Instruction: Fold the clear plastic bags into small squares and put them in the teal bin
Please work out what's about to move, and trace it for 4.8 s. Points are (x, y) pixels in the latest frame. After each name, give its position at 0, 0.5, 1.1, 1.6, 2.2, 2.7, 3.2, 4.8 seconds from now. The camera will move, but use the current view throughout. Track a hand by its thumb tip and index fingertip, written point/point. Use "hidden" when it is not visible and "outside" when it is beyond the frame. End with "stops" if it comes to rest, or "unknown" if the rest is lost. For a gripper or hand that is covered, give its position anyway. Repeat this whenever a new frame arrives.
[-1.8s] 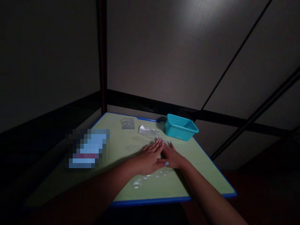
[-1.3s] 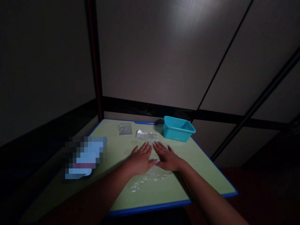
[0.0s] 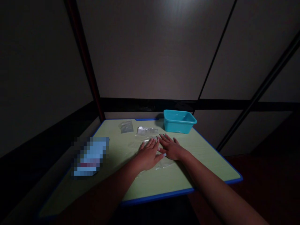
large clear plastic glove-shaped bag: (150, 156) (151, 159) (150, 157) (151, 153) (150, 155) (151, 154) (156, 152) (157, 147)
left hand: (165, 155)/(159, 141) (155, 149)/(147, 139) (153, 145)/(145, 133) (162, 159)/(157, 144) (145, 170)/(147, 141) (153, 165)/(152, 142) (160, 157)/(157, 155) (155, 149)/(156, 146)

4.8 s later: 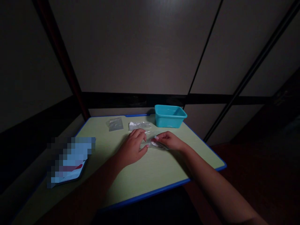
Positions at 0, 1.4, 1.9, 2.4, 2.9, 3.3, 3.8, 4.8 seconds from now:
large clear plastic glove-shaped bag: (148, 143) (150, 149) (149, 150) (149, 151) (150, 152) (150, 151) (150, 151) (150, 154)
left hand: (146, 146)/(147, 142) (151, 151)/(148, 136) (153, 167)/(151, 142) (147, 173)/(150, 143) (155, 164)/(159, 147) (156, 168)/(161, 155) (155, 159)/(159, 153) (153, 180)/(153, 144)

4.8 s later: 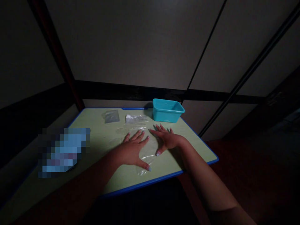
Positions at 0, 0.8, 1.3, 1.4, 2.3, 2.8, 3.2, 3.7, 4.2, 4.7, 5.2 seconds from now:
large clear plastic glove-shaped bag: (146, 147) (140, 144) (139, 144) (139, 145) (140, 148) (143, 149) (141, 148) stops
left hand: (148, 171)/(150, 137) (167, 169)/(168, 141) (165, 175)/(167, 150) (165, 176)/(166, 151) (158, 149)/(155, 128) (147, 143)/(145, 130) (138, 132)/(129, 121) (145, 140)/(141, 125) (144, 142)/(141, 129) (148, 144)/(145, 129) (150, 143)/(147, 131)
right hand: (157, 156)/(150, 130) (155, 132)/(154, 122) (149, 136)/(148, 125) stops

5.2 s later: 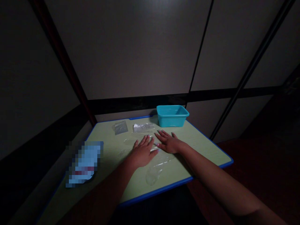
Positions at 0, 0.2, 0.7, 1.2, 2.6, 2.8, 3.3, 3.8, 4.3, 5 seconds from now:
left hand: (159, 150)/(154, 138) (152, 145)/(147, 137) (158, 154)/(155, 138) unknown

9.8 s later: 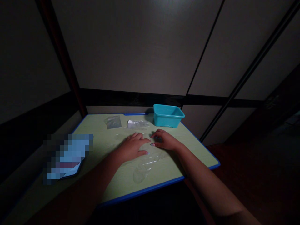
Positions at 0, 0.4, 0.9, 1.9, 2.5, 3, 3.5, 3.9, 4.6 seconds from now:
large clear plastic glove-shaped bag: (141, 153) (141, 152) (141, 153) (140, 152) (138, 151) stops
left hand: (147, 153)/(150, 143) (146, 153)/(151, 145) (147, 153)/(150, 145) (148, 152)/(145, 136) (141, 142)/(138, 133) (137, 142)/(134, 131) (124, 123)/(126, 124) (103, 118)/(113, 126) (116, 118)/(118, 131)
right hand: (153, 145)/(152, 138) (154, 145)/(152, 138) (154, 144)/(152, 138) (149, 150)/(146, 133) (145, 152)/(143, 134) (142, 133)/(139, 123) (153, 124)/(151, 122) (153, 125)/(152, 126) (153, 125)/(154, 129)

